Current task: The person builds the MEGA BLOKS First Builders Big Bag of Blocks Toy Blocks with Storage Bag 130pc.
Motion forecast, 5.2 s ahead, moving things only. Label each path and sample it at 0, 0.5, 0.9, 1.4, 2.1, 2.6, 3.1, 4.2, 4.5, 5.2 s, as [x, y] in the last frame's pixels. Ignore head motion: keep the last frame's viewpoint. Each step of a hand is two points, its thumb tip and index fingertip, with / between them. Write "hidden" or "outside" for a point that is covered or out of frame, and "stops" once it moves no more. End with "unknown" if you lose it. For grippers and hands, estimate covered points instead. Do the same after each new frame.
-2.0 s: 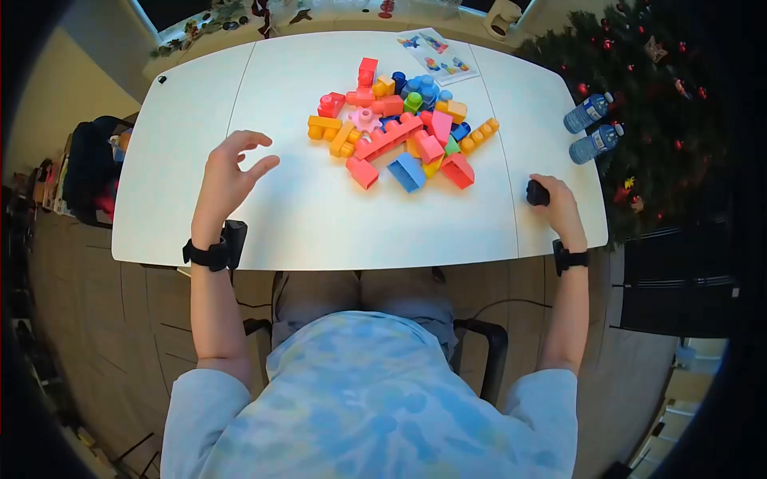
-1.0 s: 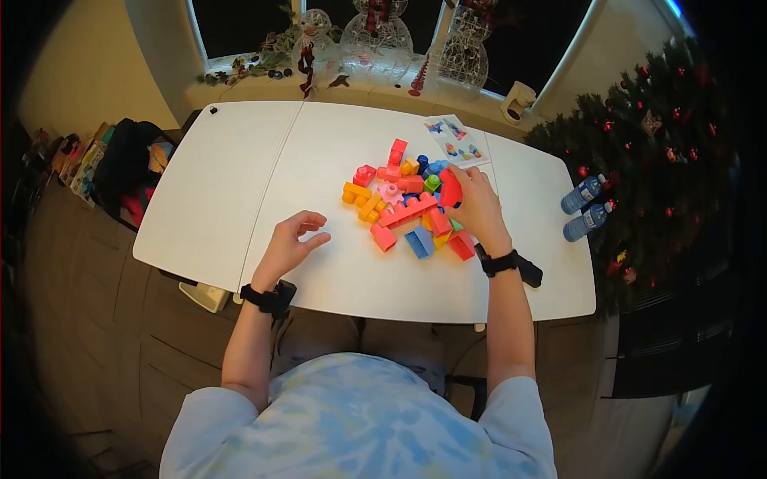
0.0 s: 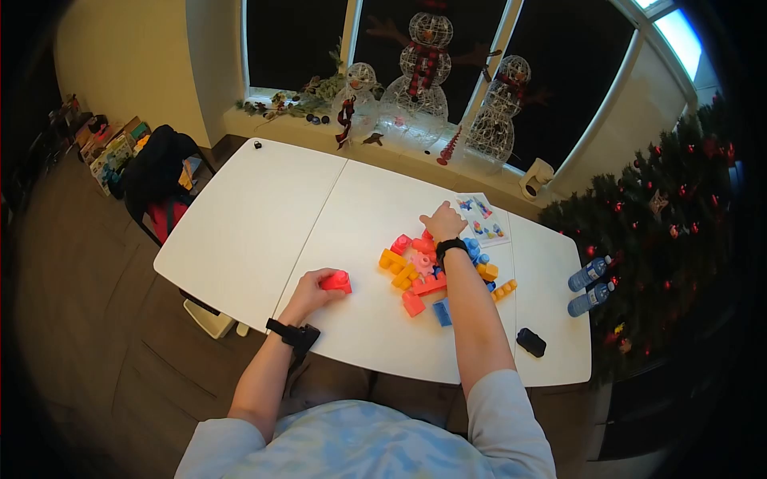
red two-stud block: [415, 240] [391, 257] [356, 290] [362, 292] [361, 293] [358, 297] [358, 298] [359, 298] [360, 298] [354, 304]
red sloped block: [400, 244] [400, 244] [400, 244] [400, 244] [385, 276] [382, 299] [386, 302] [388, 302] [388, 302] hidden
long pink four-stud block: [429, 285] [429, 285] [429, 285] [429, 285] [429, 285] [429, 285] hidden [437, 252] [415, 256] [357, 292]
left hand: [345, 291]/[343, 275] [343, 297]/[343, 279] [344, 297]/[344, 280] [349, 299]/[345, 280] stops
right hand: [423, 217]/[443, 207] [392, 259]/[389, 233] [356, 293]/[349, 268] [390, 248]/[385, 225] [388, 284]/[393, 269] [382, 301]/[384, 293] [422, 281]/[417, 261] [440, 252]/[432, 249] [423, 243]/[405, 258] [361, 299]/[364, 283]

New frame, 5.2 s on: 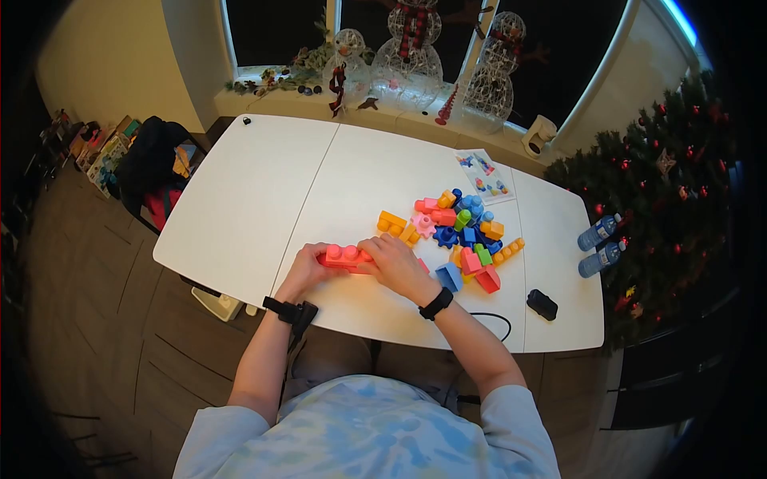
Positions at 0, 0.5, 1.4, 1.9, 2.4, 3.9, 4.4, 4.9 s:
long orange four-stud block: [508, 250] [508, 250] [508, 250] [523, 234] [370, 245] [363, 258] hidden hidden
pink single-stud block: [422, 266] [422, 266] [422, 266] [422, 266] [422, 266] [384, 226] [339, 242] [338, 243]
left hand: [349, 269]/[345, 253] [348, 269]/[340, 256] [347, 273]/[343, 257] [346, 277]/[343, 257] [344, 279]/[337, 230] [344, 279]/[342, 242] stops
right hand: [359, 264]/[361, 246] [362, 265]/[361, 251] [527, 254]/[519, 235] [537, 251]/[538, 236] [390, 254]/[388, 242] [387, 232]/[389, 214] [339, 242]/[335, 235] [341, 243]/[336, 235]

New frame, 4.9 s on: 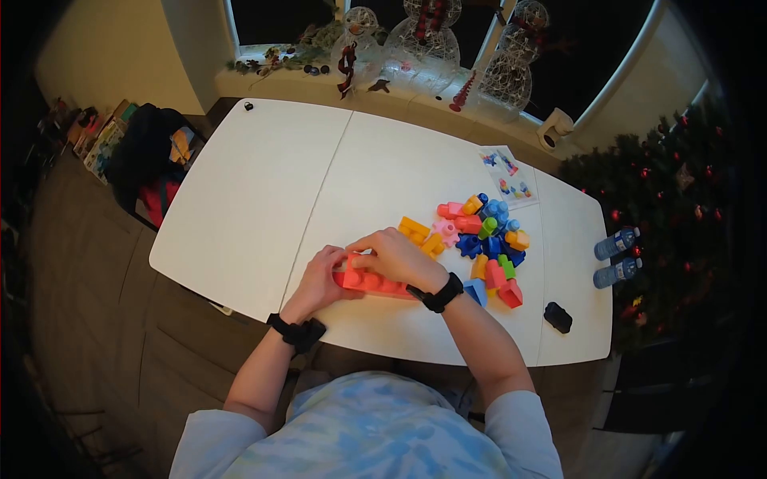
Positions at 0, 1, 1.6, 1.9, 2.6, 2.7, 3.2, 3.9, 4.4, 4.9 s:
pink single-stud block: [495, 274] [495, 258] [377, 257] [373, 262] stops
pink single-stud block: [449, 210] [449, 210] [449, 210] [449, 210] [449, 210] [449, 210] [449, 215] [447, 223] [395, 248] [392, 264]
right hand: [358, 259]/[352, 248] [486, 264]/[496, 245] [377, 260]/[376, 245] [374, 259]/[373, 253] [404, 242]/[398, 221] [443, 216]/[436, 189] [469, 234]/[452, 206] [453, 231]/[451, 209] [396, 261]/[391, 229] [394, 263]/[391, 254]

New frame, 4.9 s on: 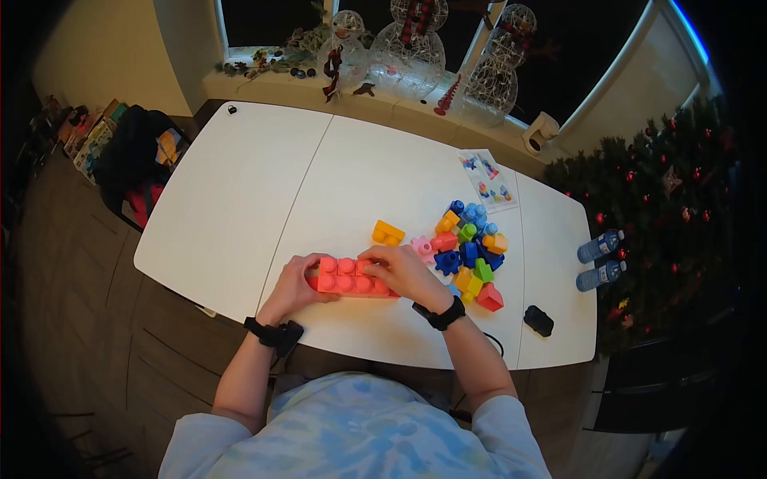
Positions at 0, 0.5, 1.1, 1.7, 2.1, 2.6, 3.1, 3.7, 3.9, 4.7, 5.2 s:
pink single-stud block: [445, 242] [445, 242] [437, 244] [386, 260] [383, 266] [382, 270] [382, 270] [381, 269] [382, 269] [381, 269] hidden
orange two-stud block: [404, 255] [404, 255] [404, 255] hidden hidden hidden [402, 263] [394, 258] [391, 250] [403, 267] [376, 262]
right hand: [365, 266]/[363, 257] [366, 265]/[365, 258] [437, 238]/[432, 236] [387, 267]/[385, 246] [383, 264]/[381, 250] [382, 261]/[380, 257] [412, 267]/[402, 249] [397, 267]/[402, 240] [392, 259]/[400, 239] [416, 268]/[398, 247] [373, 278]/[373, 232]

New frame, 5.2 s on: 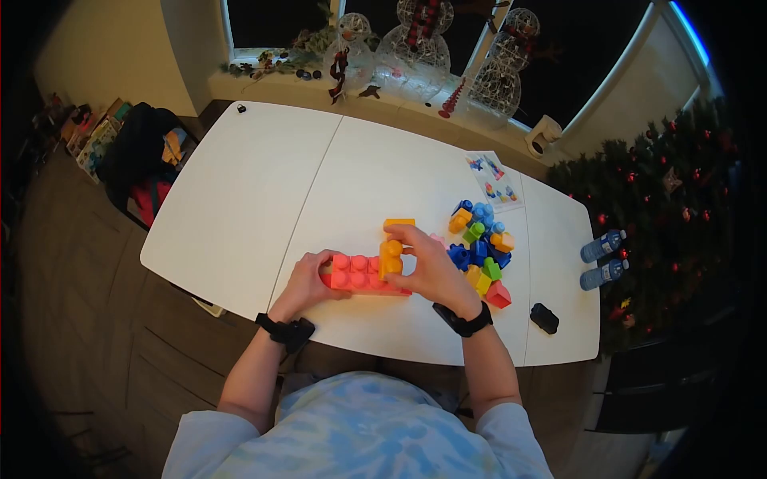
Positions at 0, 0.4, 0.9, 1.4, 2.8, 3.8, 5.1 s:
long pink four-stud block: [366, 281] [347, 283] [347, 282] [371, 283] [372, 283] [366, 289] [366, 291]
orange two-stud block: [391, 257] [361, 267] stops
orange two-stud block: [399, 224] [399, 224] [399, 224] [396, 228] [388, 251] [377, 271] [377, 270]
orange single-stud block: [473, 274] [473, 274] [473, 274] [473, 274] [473, 274] [473, 274] [457, 268]
right hand: [388, 273]/[387, 229] [357, 283]/[356, 240] [354, 285]/[351, 247] [403, 228]/[394, 206] [389, 263]/[384, 227] [380, 285]/[379, 232] [455, 275]/[463, 256]

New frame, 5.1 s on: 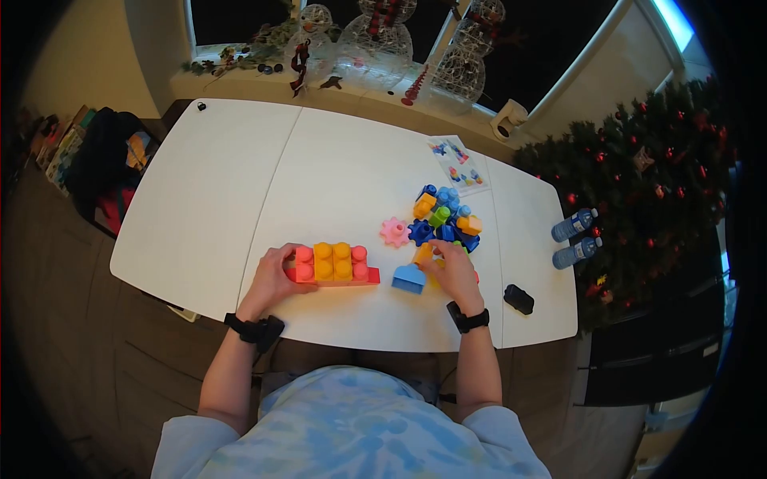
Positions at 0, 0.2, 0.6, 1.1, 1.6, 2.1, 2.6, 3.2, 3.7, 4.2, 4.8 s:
long pink four-stud block: [332, 283] [332, 283] [334, 282] [309, 276] [309, 276] [331, 281] stops
orange single-stud block: [423, 254] [425, 252] [393, 232] [300, 249] stops
orange single-stud block: [469, 224] [469, 224] [469, 224] [469, 224] [469, 224] [469, 224] [460, 212] [363, 247] stops
orange two-stud block: [424, 206] [424, 206] [424, 206] [424, 206] [424, 206] [424, 206] [424, 206] [424, 206] [424, 206] [421, 207] [343, 233]
right hand: [421, 261]/[429, 241] [414, 255]/[429, 243] [397, 239]/[405, 212] [306, 253]/[296, 236] [310, 259]/[300, 235] [473, 216]/[477, 194] [452, 223]/[461, 197] [363, 256]/[359, 234] [368, 261]/[354, 235] [426, 205]/[421, 203] [358, 240]/[357, 217]

